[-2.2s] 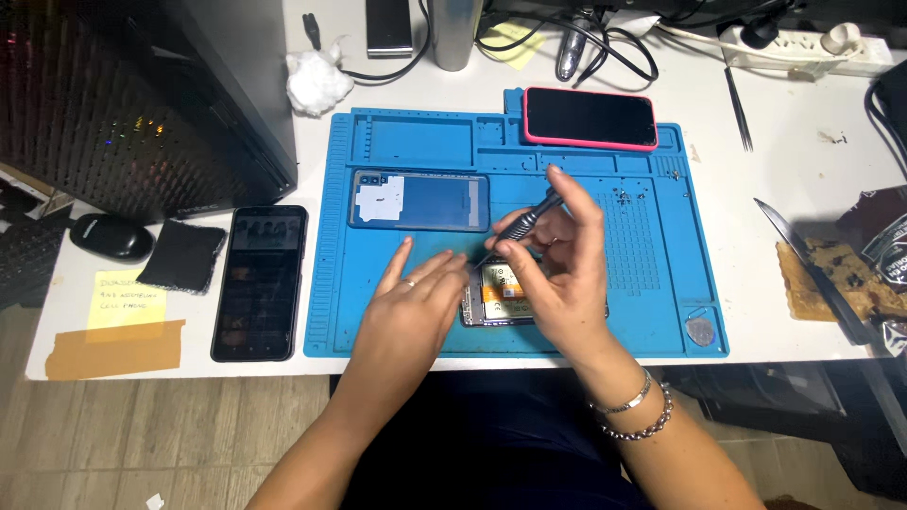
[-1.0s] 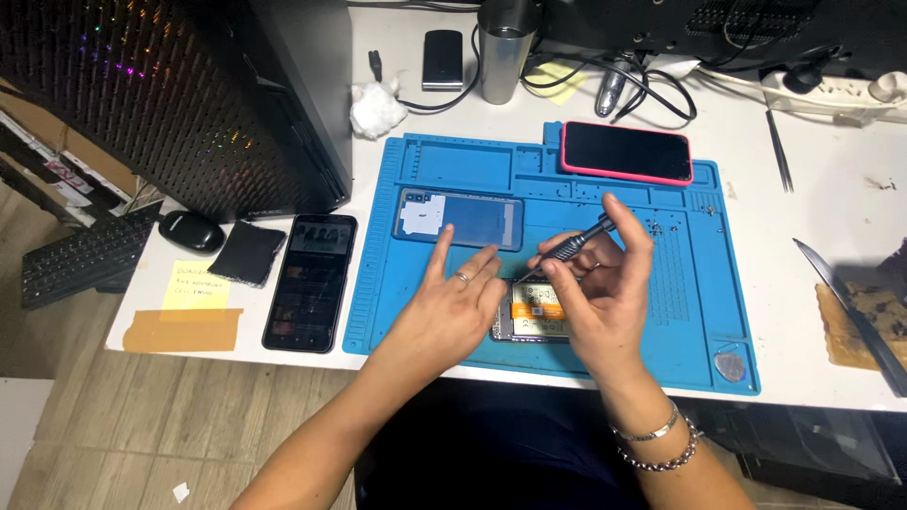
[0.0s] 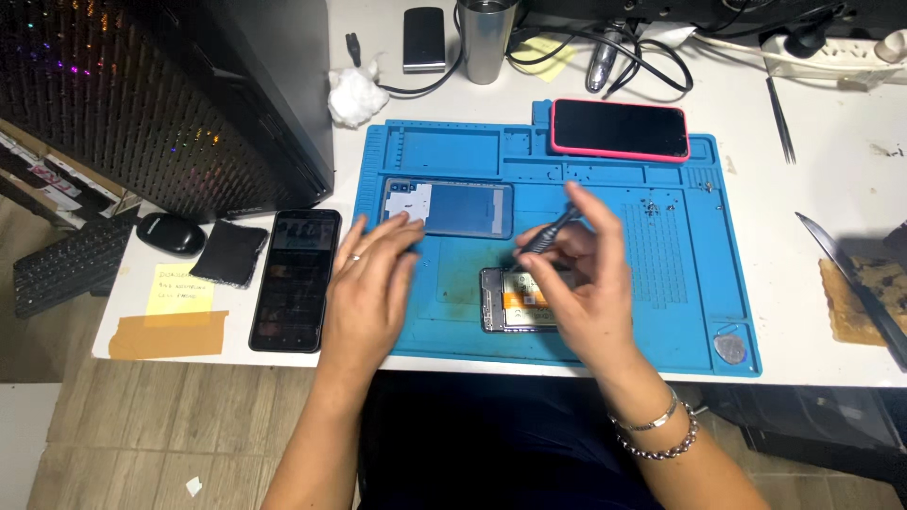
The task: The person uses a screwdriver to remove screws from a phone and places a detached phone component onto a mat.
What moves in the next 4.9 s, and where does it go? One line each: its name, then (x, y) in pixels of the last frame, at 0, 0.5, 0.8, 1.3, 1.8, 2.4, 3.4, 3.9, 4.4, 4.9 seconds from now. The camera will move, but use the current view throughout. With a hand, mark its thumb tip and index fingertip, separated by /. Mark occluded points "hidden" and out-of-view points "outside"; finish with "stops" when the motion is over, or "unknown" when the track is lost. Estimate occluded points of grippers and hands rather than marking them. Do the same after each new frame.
black precision screwdriver: (540, 241) (510, 257) (508, 257) (494, 266) stops
left hand: (417, 256)/(427, 237) (495, 341)/(480, 263) (493, 335)/(482, 265) (491, 336)/(483, 273) stops
right hand: (523, 259)/(577, 184) (495, 286)/(520, 210) (494, 283)/(514, 211) (493, 286)/(479, 232) (487, 279)/(482, 228) (480, 288)/(477, 229) (488, 279)/(472, 227) (483, 281)/(477, 227) (486, 279)/(484, 226) (484, 282)/(476, 227)

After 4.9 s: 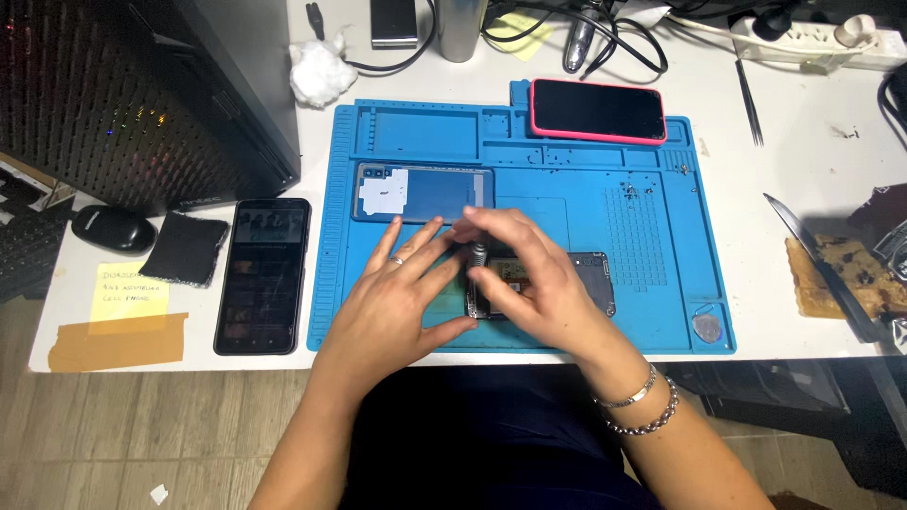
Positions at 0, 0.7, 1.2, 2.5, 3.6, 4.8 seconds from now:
black precision screwdriver: (478, 254) (481, 257) (481, 254) (487, 249) (478, 250) (504, 265)
right hand: (470, 274)/(462, 216) (467, 280)/(467, 221) (478, 268)/(465, 218) (475, 269)/(477, 211) (485, 269)/(470, 210) (498, 283)/(514, 219)

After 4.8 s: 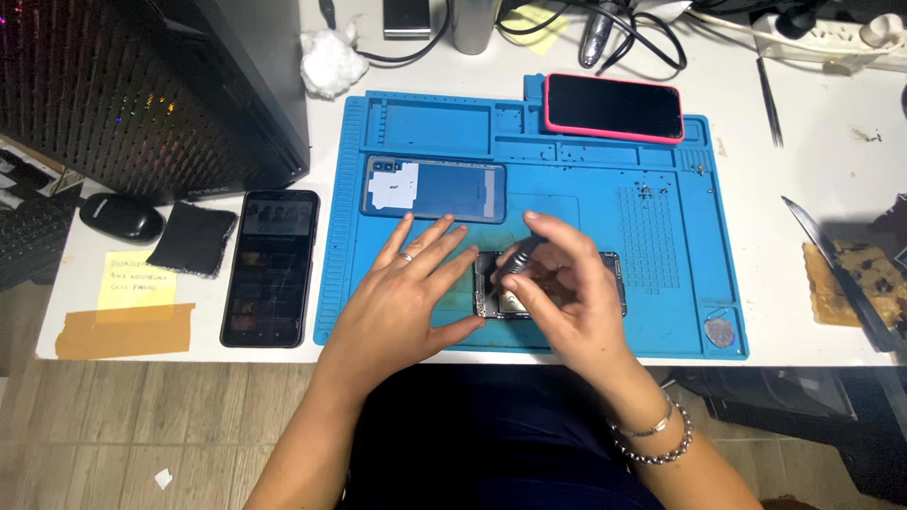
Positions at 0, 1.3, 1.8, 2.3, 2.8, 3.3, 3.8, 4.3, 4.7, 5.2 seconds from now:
black precision screwdriver: (516, 264) (495, 286) (491, 284) (501, 270) (498, 276) (499, 274) (559, 253) (598, 279) (617, 276) (617, 276)
left hand: (481, 327)/(480, 256) (473, 328)/(485, 254) (477, 328)/(481, 261) (476, 327)/(480, 262) (478, 328)/(483, 260) (477, 329)/(479, 264) (475, 323)/(483, 312) (480, 322)/(488, 316) (484, 306)/(483, 312) (446, 289)/(450, 289)
right hand: (509, 282)/(527, 217) (489, 303)/(486, 254) (491, 300)/(474, 252) (504, 290)/(503, 222) (491, 296)/(490, 237) (491, 298)/(496, 232) (551, 265)/(609, 200) (586, 292)/(657, 232) (607, 288)/(670, 235) (610, 288)/(671, 233)

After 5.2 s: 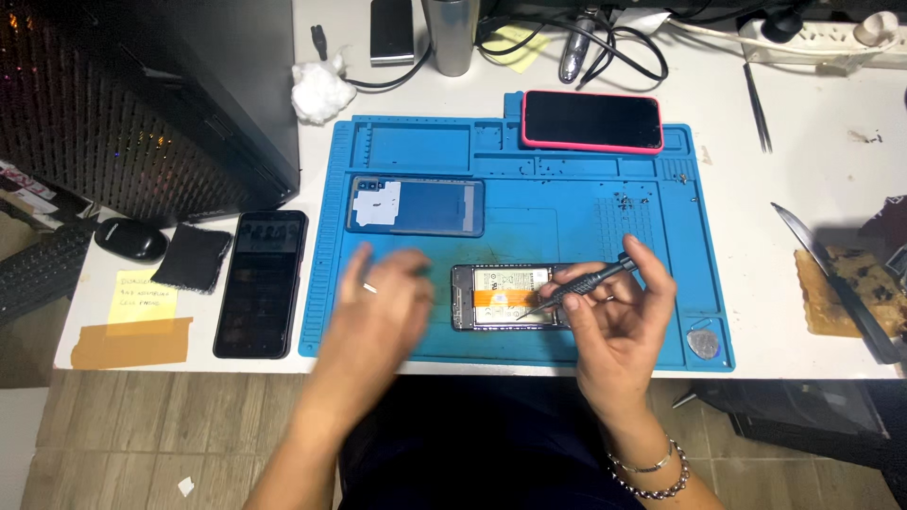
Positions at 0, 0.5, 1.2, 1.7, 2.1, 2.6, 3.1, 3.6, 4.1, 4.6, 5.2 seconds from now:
black precision screwdriver: (578, 286) (576, 285) (525, 282) (500, 287) (499, 288) (482, 292) (476, 290) (468, 295) (474, 290) (471, 292) (480, 293)
left hand: (419, 301)/(423, 301) (387, 259)/(392, 257) (484, 348)/(479, 272) (478, 336)/(473, 266) (475, 333)/(472, 266) (474, 330)/(470, 265) (472, 332)/(468, 270) (471, 333)/(473, 277) (472, 331)/(469, 269) (473, 333)/(467, 268) (427, 332)/(435, 307)
right hand: (572, 298)/(628, 243) (567, 297)/(623, 241) (517, 299)/(551, 242) (493, 306)/(519, 248) (494, 309)/(515, 252) (491, 306)/(479, 266) (471, 307)/(474, 261) (468, 320)/(463, 269) (489, 302)/(474, 261) (480, 305)/(470, 261) (501, 300)/(488, 260)

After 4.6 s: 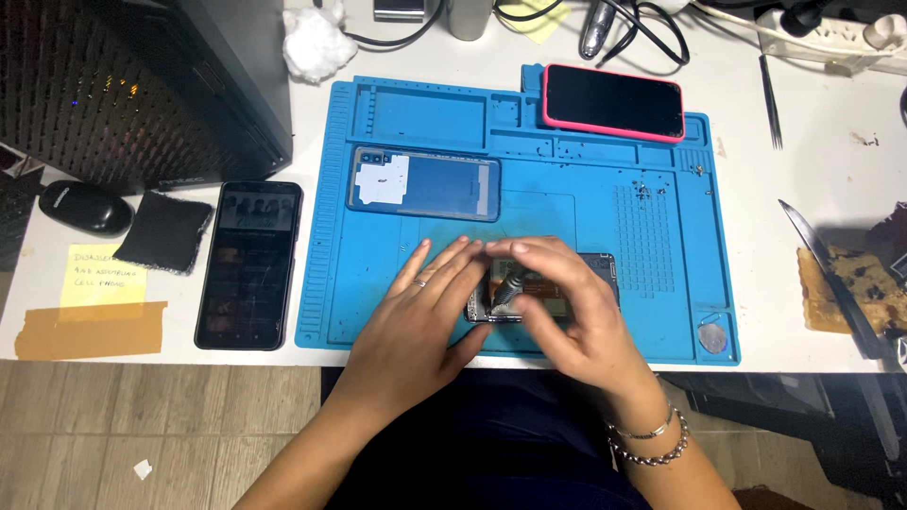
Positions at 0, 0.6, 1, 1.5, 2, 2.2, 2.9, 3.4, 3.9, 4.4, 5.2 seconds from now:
black precision screwdriver: (509, 288) (513, 287) (511, 285) (510, 286) (514, 278) (520, 276) (504, 290) (504, 289) (504, 265) (497, 261) (489, 263)
left hand: (496, 328)/(492, 258) (448, 325)/(457, 299) (457, 332)/(451, 284) (495, 332)/(488, 250) (487, 324)/(485, 254) (488, 322)/(485, 253) (486, 325)/(482, 255) (484, 323)/(482, 254) (487, 326)/(478, 254) stops
right hand: (516, 301)/(512, 254) (533, 294)/(526, 252) (502, 308)/(513, 252) (509, 308)/(515, 255) (512, 300)/(526, 240) (516, 297)/(536, 237) (511, 305)/(503, 258) (497, 321)/(506, 266) (500, 286)/(523, 227) (493, 285)/(520, 226) (482, 286)/(501, 228)

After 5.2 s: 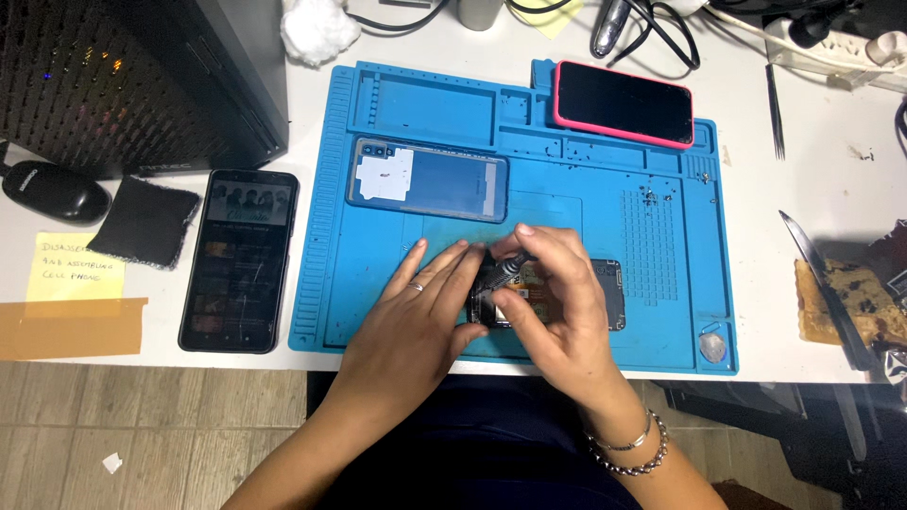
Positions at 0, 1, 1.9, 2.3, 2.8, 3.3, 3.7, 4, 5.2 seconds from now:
black precision screwdriver: (505, 269) (504, 271) (502, 262) (507, 260) (536, 385) (501, 381) stops
left hand: (490, 334)/(482, 253) (492, 331)/(484, 268) (490, 330)/(483, 253) (493, 331)/(483, 250) (478, 327)/(496, 265) (482, 328)/(493, 249) stops
right hand: (495, 292)/(520, 234) (503, 293)/(528, 245) (519, 280)/(532, 232) (511, 281)/(538, 227) (535, 409)/(542, 398) (503, 406)/(506, 415) (484, 416)/(481, 412) (483, 417)/(479, 412) (488, 413)/(488, 413)

